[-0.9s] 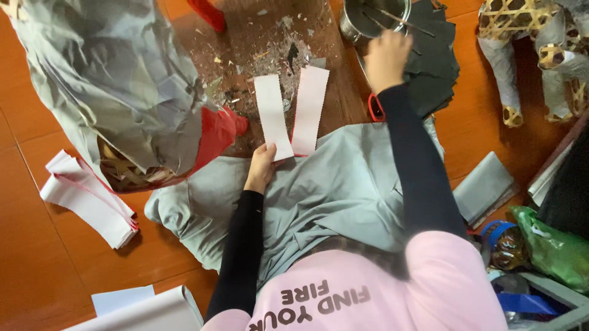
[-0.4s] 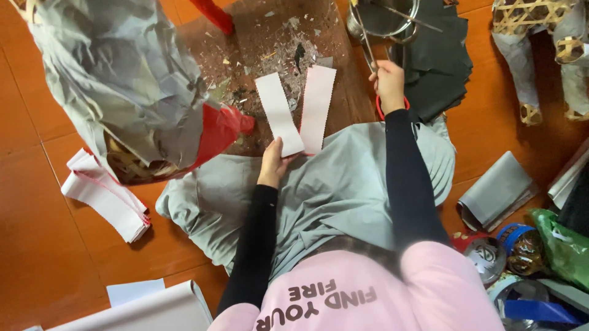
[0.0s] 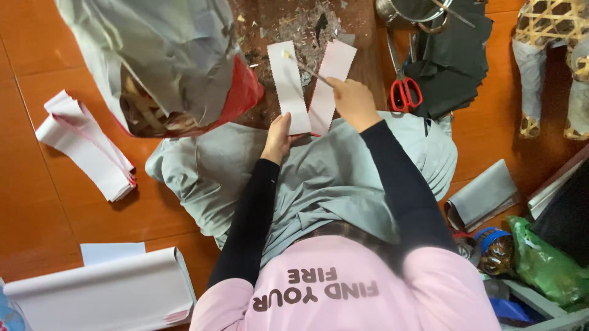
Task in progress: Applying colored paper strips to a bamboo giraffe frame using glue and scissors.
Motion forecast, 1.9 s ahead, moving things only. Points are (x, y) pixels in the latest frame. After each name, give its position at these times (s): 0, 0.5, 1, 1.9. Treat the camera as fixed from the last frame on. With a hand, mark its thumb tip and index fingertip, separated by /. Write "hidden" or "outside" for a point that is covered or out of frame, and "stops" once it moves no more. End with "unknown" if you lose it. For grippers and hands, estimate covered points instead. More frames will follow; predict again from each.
white paper strip with serrated edges: (289, 87) (287, 93) (289, 99) (285, 92)
thin wooden glue stick: (313, 73) (318, 132) (333, 150) (306, 72)
right hand: (337, 88)/(328, 79) (342, 149)/(332, 140) (350, 168)/(347, 160) (320, 106)/(313, 86)

